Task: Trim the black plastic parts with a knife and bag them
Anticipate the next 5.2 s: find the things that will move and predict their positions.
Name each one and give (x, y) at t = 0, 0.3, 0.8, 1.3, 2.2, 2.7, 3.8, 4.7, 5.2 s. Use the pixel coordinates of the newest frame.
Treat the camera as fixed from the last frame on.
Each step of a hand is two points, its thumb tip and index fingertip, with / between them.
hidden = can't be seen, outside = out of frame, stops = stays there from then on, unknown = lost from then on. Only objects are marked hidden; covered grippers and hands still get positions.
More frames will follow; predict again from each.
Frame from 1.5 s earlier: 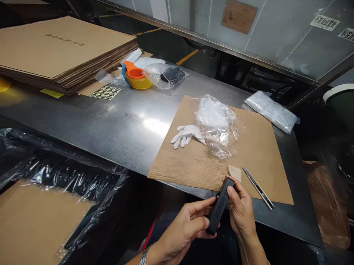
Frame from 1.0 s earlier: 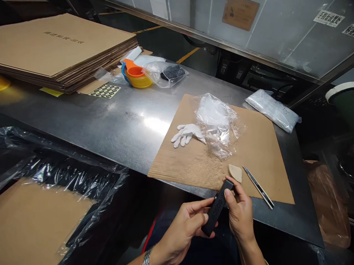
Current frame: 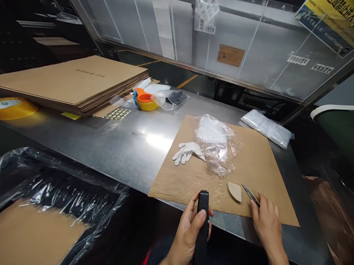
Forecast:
black plastic housing: (202, 227) (203, 233) (201, 234) (200, 234) (200, 235) (200, 237) (201, 238) (210, 215) (222, 212)
metal utility knife: (256, 201) (259, 203) (223, 221) (219, 226) (218, 225) (220, 220) (232, 224) (255, 193) (254, 193)
left hand: (204, 208)/(200, 192) (207, 215)/(207, 199) (206, 217)/(204, 200) (206, 219)/(203, 197) (206, 217)/(204, 202) (206, 220)/(204, 204) (206, 220)/(206, 204) (204, 205)/(193, 191) (206, 209)/(206, 210)
right hand: (254, 201)/(257, 196) (257, 202)/(257, 205) (231, 236)/(222, 214) (225, 236)/(219, 221) (224, 234)/(219, 218) (225, 229)/(220, 213) (222, 225)/(218, 212) (249, 188)/(248, 183) (235, 213)/(232, 200)

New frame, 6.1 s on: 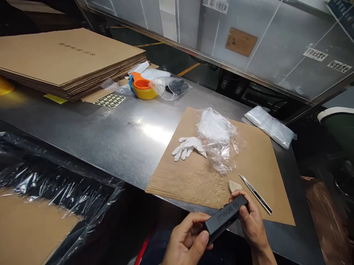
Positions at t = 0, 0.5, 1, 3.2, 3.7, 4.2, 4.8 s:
black plastic housing: (225, 217) (224, 221) (223, 221) (213, 179) stops
small clear plastic bag: hidden hidden hidden hidden (227, 141) (228, 140) (228, 149)
left hand: (208, 231)/(212, 222) (209, 249)/(212, 227) (212, 256)/(211, 230) (207, 166)/(210, 165) (223, 144)/(227, 132) (226, 133)/(230, 135) (222, 142)/(220, 149)
right hand: (240, 207)/(233, 196) (238, 207)/(231, 198) (235, 203)/(228, 194) (222, 142)/(221, 141) (231, 136)/(229, 136) (233, 138)/(233, 142) (236, 139)/(236, 146)

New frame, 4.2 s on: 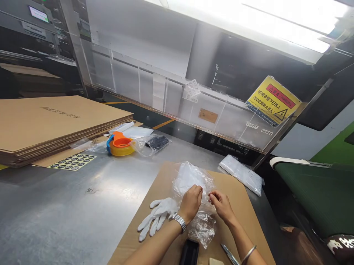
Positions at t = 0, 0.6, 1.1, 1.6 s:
black plastic housing: (190, 255) (190, 255) outside outside
small clear plastic bag: (204, 197) (204, 210) (198, 227) (199, 248)
left hand: (201, 190)/(205, 192) (197, 203)/(196, 211) (181, 230)/(188, 225) (185, 264)/(191, 261)
right hand: (208, 194)/(209, 199) (210, 198)/(211, 205) outside outside

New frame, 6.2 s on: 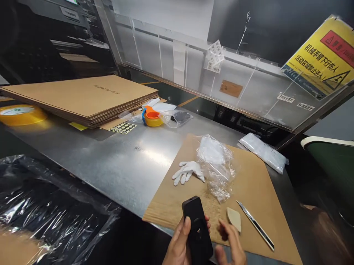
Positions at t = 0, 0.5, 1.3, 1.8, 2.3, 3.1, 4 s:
black plastic housing: (197, 229) (195, 250) outside (201, 263) (201, 262) (202, 260) (196, 260)
beige wedge-shaped pad: (235, 219) (230, 217) (229, 261) outside (219, 251) outside outside
left hand: (188, 217)/(202, 217) (188, 224)/(208, 249) outside/(226, 255) (199, 225)/(216, 246) unknown

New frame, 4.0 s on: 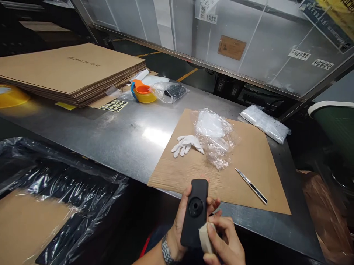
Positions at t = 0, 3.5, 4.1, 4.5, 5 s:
black plastic housing: (195, 212) (179, 194) (176, 194) (181, 193) (183, 195)
metal utility knife: (252, 186) (197, 231) (194, 234) (194, 228) (208, 219)
beige wedge-shaped pad: (206, 239) (232, 180) stops
left hand: (195, 186)/(209, 186) (160, 183)/(169, 168) (157, 188)/(163, 170) (168, 181)/(170, 169) (172, 177)/(179, 169)
right hand: (210, 253)/(208, 227) (203, 241)/(197, 226) (203, 237)/(197, 226) (207, 237)/(198, 222) (218, 230)/(211, 214)

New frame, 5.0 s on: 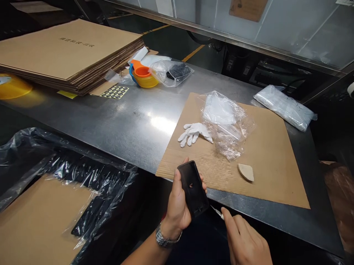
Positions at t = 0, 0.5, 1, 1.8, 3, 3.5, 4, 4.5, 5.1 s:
black plastic housing: (193, 188) (193, 191) (195, 192) (199, 192) (207, 199) (213, 201) (215, 221) (211, 207) (213, 214)
metal utility knife: (221, 216) (218, 221) (219, 220) (221, 220) (271, 185) stops
left hand: (180, 169)/(187, 160) (179, 171)/(187, 159) (183, 173)/(188, 161) (191, 170)/(195, 161) (204, 174)/(223, 190) (211, 182)/(223, 193) (215, 189)/(231, 223) (208, 181)/(214, 178) (212, 184)/(230, 203)
right hand: (231, 226)/(223, 209) (223, 227)/(219, 209) (225, 226)/(221, 209) (230, 225)/(224, 219) (248, 188)/(245, 176) (203, 229)/(202, 220) (230, 185)/(223, 190) (216, 221)/(217, 191) (229, 181)/(224, 191)

